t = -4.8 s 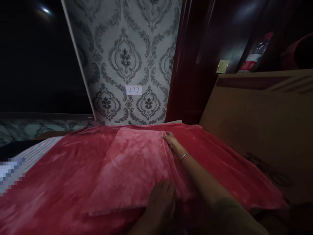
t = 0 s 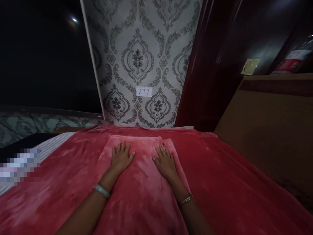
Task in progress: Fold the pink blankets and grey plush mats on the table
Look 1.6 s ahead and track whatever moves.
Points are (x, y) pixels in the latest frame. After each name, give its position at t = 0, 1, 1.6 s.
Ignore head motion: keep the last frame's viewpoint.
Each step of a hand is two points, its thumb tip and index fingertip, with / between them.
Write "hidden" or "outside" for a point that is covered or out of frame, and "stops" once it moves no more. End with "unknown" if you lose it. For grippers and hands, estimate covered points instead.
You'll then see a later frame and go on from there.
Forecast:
left hand: (133, 152)/(129, 144) (112, 150)/(107, 159) (109, 151)/(105, 155)
right hand: (154, 158)/(156, 148) (181, 151)/(178, 149) (173, 156)/(173, 155)

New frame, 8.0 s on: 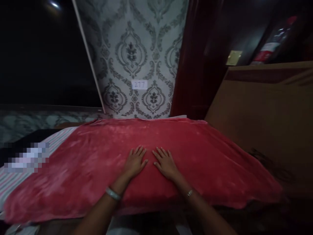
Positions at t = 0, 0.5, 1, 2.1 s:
left hand: (146, 160)/(146, 150) (115, 157)/(115, 149) (120, 155)/(122, 150) (102, 168)/(103, 164)
right hand: (155, 163)/(152, 152) (192, 154)/(192, 148) (174, 156)/(171, 149) (157, 172)/(155, 176)

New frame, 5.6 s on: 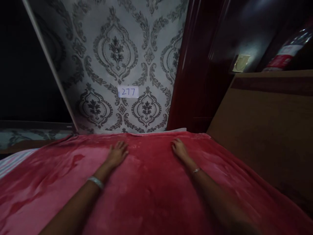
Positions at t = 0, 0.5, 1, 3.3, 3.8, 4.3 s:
pink plush blanket: (147, 180) (143, 176) (144, 173) (138, 200) (146, 206) (146, 210)
left hand: (130, 153)/(129, 146) (135, 154)/(135, 147) (133, 153)/(131, 145) (42, 205)/(57, 192) (58, 192)/(64, 194) (52, 191)/(58, 186)
right hand: (173, 144)/(171, 142) (159, 134)/(158, 134) (159, 132)/(158, 129) unknown

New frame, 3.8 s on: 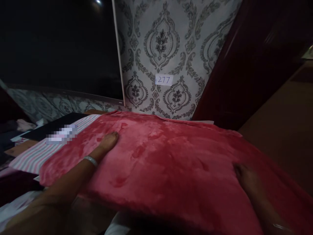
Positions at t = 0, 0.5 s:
right hand: (234, 167)/(231, 166) (243, 167)/(239, 167)

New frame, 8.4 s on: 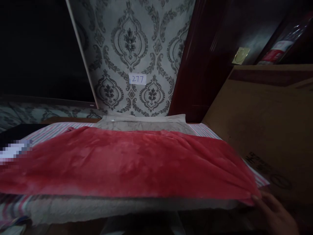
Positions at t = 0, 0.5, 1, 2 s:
right hand: (253, 194)/(255, 195) (192, 139)/(189, 137) (193, 134)/(190, 133) (178, 143)/(174, 140)

